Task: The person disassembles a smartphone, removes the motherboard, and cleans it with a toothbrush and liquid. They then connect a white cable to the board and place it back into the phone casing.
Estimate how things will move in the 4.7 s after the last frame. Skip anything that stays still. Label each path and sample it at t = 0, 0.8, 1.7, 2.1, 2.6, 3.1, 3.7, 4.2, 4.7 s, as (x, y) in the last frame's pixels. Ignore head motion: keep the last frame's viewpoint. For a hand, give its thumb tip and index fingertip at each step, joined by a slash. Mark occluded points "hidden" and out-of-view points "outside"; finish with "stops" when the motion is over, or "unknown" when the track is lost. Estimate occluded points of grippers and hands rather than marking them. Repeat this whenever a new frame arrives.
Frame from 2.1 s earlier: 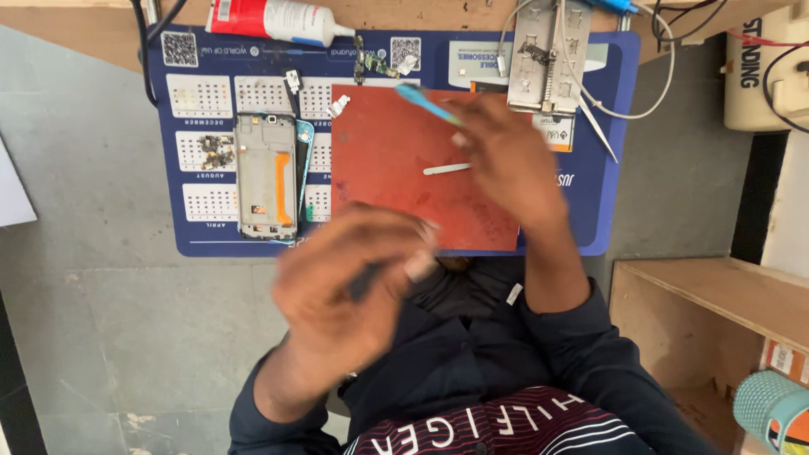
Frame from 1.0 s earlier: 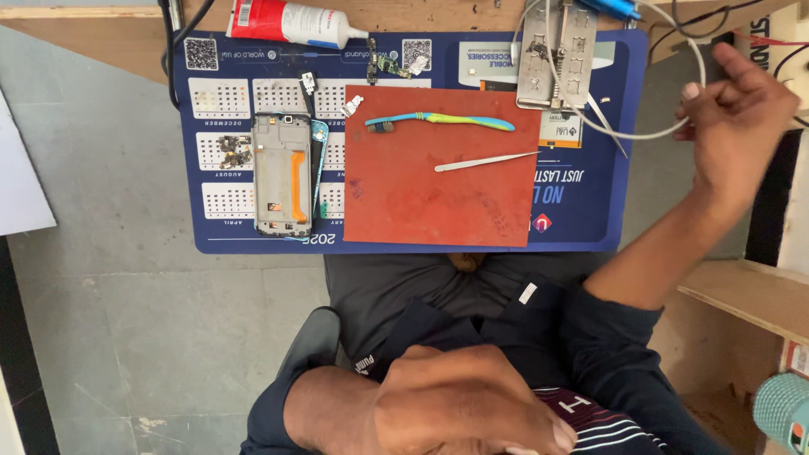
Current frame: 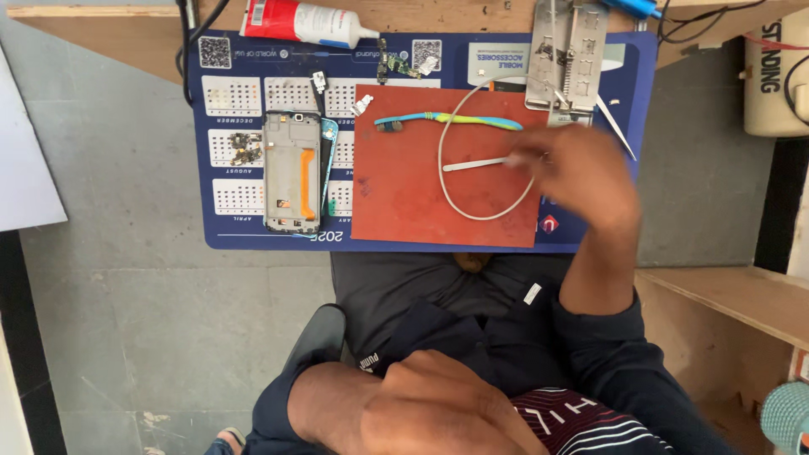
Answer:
white charging cable: (480, 219) (489, 210) (591, 192) (591, 193) (589, 196) (590, 196) (576, 182) (573, 173) (539, 200)
small charging port circuit board: hidden (542, 428) (497, 221) (495, 220) (496, 223) (495, 224) (492, 220) (501, 198) hidden
left hand: (517, 453)/(527, 431) (532, 406)/(537, 387) (490, 229)/(491, 221) (490, 229)/(490, 223) (490, 232)/(489, 224) (489, 232)/(488, 225) (487, 225)/(485, 220) (481, 214)/(485, 215) (506, 361)/(509, 360)
right hand: (516, 161)/(512, 146) (635, 89)/(644, 78) (533, 230)/(552, 222) (528, 231)/(548, 222) (524, 234)/(545, 224) (514, 229)/(525, 226) (505, 226)/(512, 226) (506, 221)/(523, 208) (551, 361)/(557, 353)

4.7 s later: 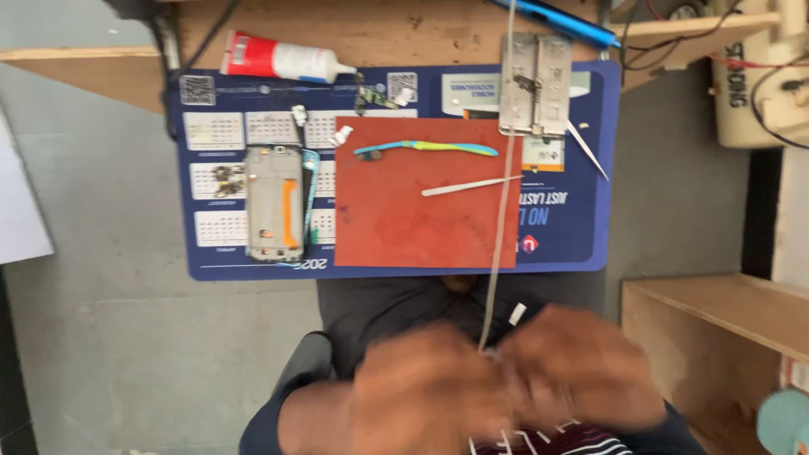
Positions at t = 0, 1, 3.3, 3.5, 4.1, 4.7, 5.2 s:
white charging cable: (501, 234) (464, 248) (485, 183) (497, 215) (496, 249) stops
small charging port circuit board: hidden hidden hidden (506, 135) (471, 198) (472, 204) (468, 205)
left hand: (482, 389)/(485, 388) (534, 413)/(500, 424) (665, 149)/(668, 116) (520, 145)/(525, 125) (470, 200)/(464, 193) (469, 201)/(462, 199) (464, 204)/(459, 199)
right hand: (525, 387)/(532, 378) (555, 454)/(545, 447) (558, 129)/(558, 122) (542, 154)/(545, 141) (487, 212)/(486, 196) (478, 212)/(483, 199) (480, 215)/(480, 203)

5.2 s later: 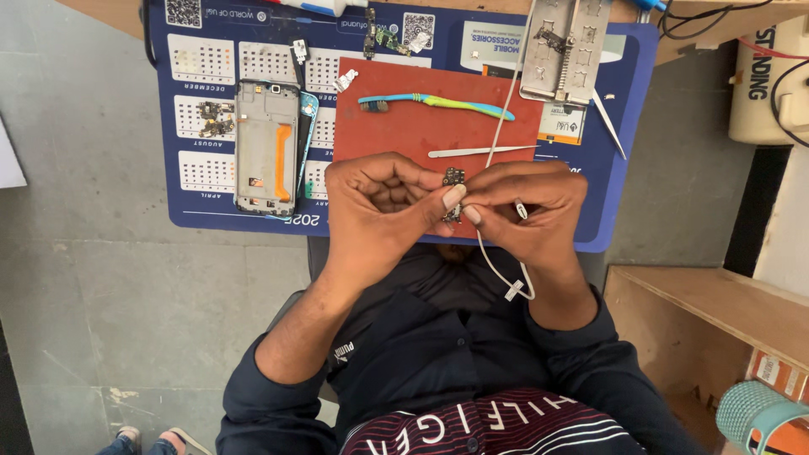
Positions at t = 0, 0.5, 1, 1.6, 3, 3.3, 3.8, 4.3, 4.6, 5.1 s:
white charging cable: (482, 248) (483, 248) (483, 246) (483, 227) (491, 252) (491, 253) (491, 255) (487, 254) (485, 192) (471, 211)
small charging port circuit board: (454, 193) (458, 198) (460, 198) (442, 178) (472, 194) (477, 197) (470, 197) (468, 196) (499, 254) hidden
left hand: (450, 192)/(445, 185) (451, 190)/(447, 190) (450, 189)/(452, 188) (439, 190)/(436, 174) (460, 212)/(462, 190) (461, 213)/(463, 192) (456, 207)/(457, 190) (454, 206)/(453, 194) (498, 281)/(493, 243) (477, 421)/(495, 433)
right hand: (466, 206)/(468, 192) (472, 209)/(475, 196) (476, 208)/(475, 191) (515, 195)/(476, 150) (484, 220)/(498, 243) (480, 220)/(481, 231) (471, 216)/(467, 227) (465, 217)/(451, 221) (492, 275)/(503, 277) (517, 418)/(546, 412)

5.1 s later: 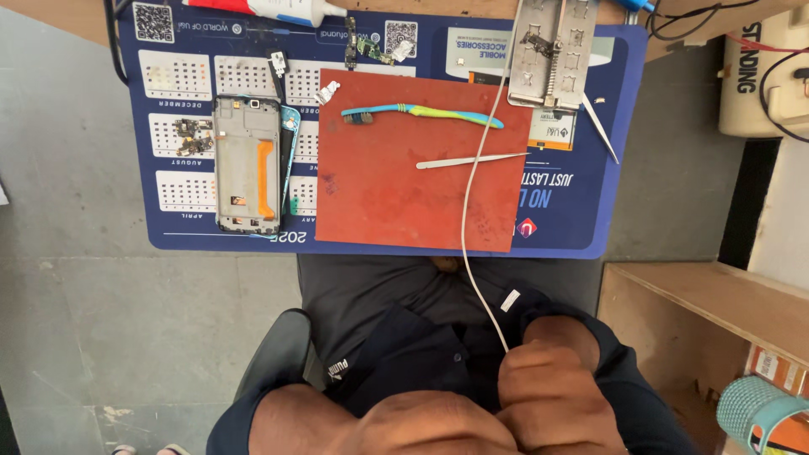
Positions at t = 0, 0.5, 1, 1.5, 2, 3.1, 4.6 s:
white charging cable: (463, 227) (462, 229) (463, 230) (462, 220) (470, 200) (481, 169) (455, 232)
small charging port circuit board: hidden hidden hidden (528, 430) outside (464, 212) hidden
left hand: (476, 443)/(495, 453) (491, 425)/(503, 453) (528, 388)/(528, 414) (500, 415)/(503, 399) (252, 431)/(242, 389) (448, 233)/(459, 234) outside/(477, 449)
right hand: (516, 442)/(545, 432) (517, 450)/(537, 439) (517, 452)/(530, 443) (467, 415)/(473, 372) (464, 332)/(473, 319) (482, 238)/(501, 230) (541, 436)/(561, 436)

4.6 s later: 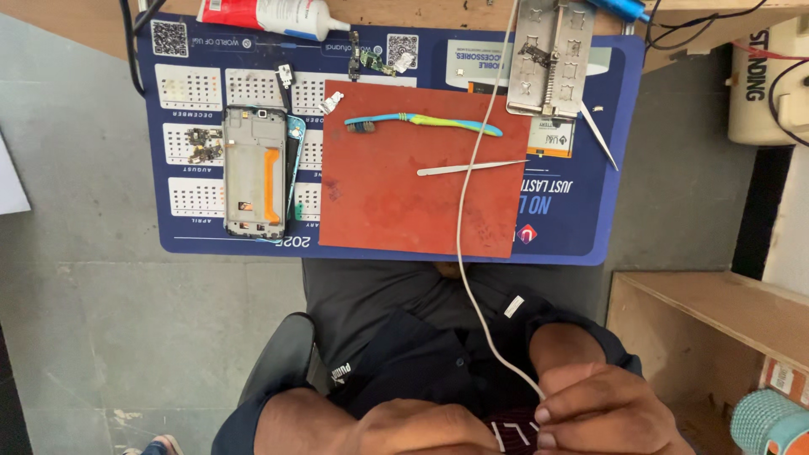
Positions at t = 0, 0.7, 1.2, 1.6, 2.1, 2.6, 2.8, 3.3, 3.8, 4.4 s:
white charging cable: (459, 234) (458, 241) (564, 208) (602, 203) stops
small charging port circuit board: hidden (531, 431) (276, 218) (377, 203) (358, 167) hidden hidden hidden hidden hidden
grey phone frame with orange flex strip: (255, 172) (255, 172) (255, 172) (255, 172) (260, 159) (223, 162) (303, 170) (398, 198) (373, 100) (373, 100)
metal tweezers: (470, 167) (470, 167) (470, 167) (470, 167) (470, 167) (470, 167) (470, 167) (494, 116) (486, 124) (474, 125)
left hand: outside/(479, 447) (492, 448)/(509, 417) (291, 217)/(287, 211) (368, 216)/(368, 208) (287, 187)/(208, 152) (255, 200)/(154, 177) (317, 210)/(242, 170) (389, 237)/(380, 181) (452, 317)/(461, 263) (488, 285)/(487, 254)
right hand: (541, 432)/(562, 433) (531, 407)/(542, 402) (609, 132)/(598, 103) (387, 209)/(374, 178) (357, 157)/(345, 143) (302, 120)/(288, 89) (420, 152)/(411, 121) (511, 129)/(510, 120) (501, 151)/(488, 119) (497, 155)/(477, 136)

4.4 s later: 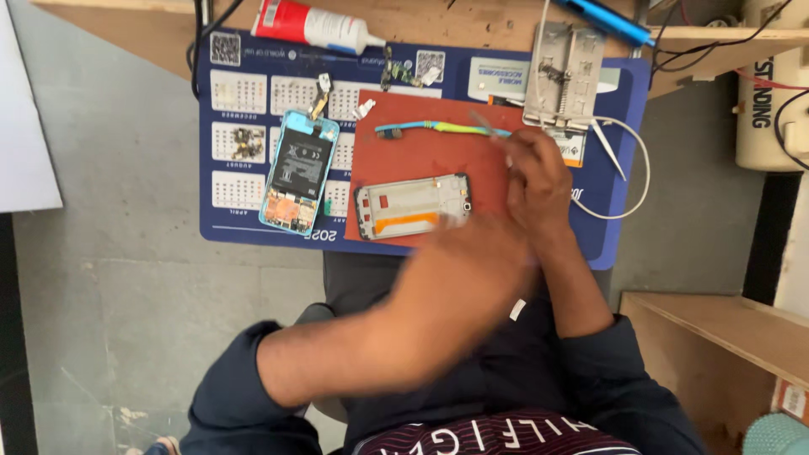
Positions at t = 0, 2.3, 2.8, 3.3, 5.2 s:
metal tweezers: (493, 133) (494, 101) stops
left hand: (506, 273)/(505, 243) (432, 204)/(424, 146) (432, 207)/(425, 145) (410, 186)/(399, 131) (454, 252)/(446, 191)

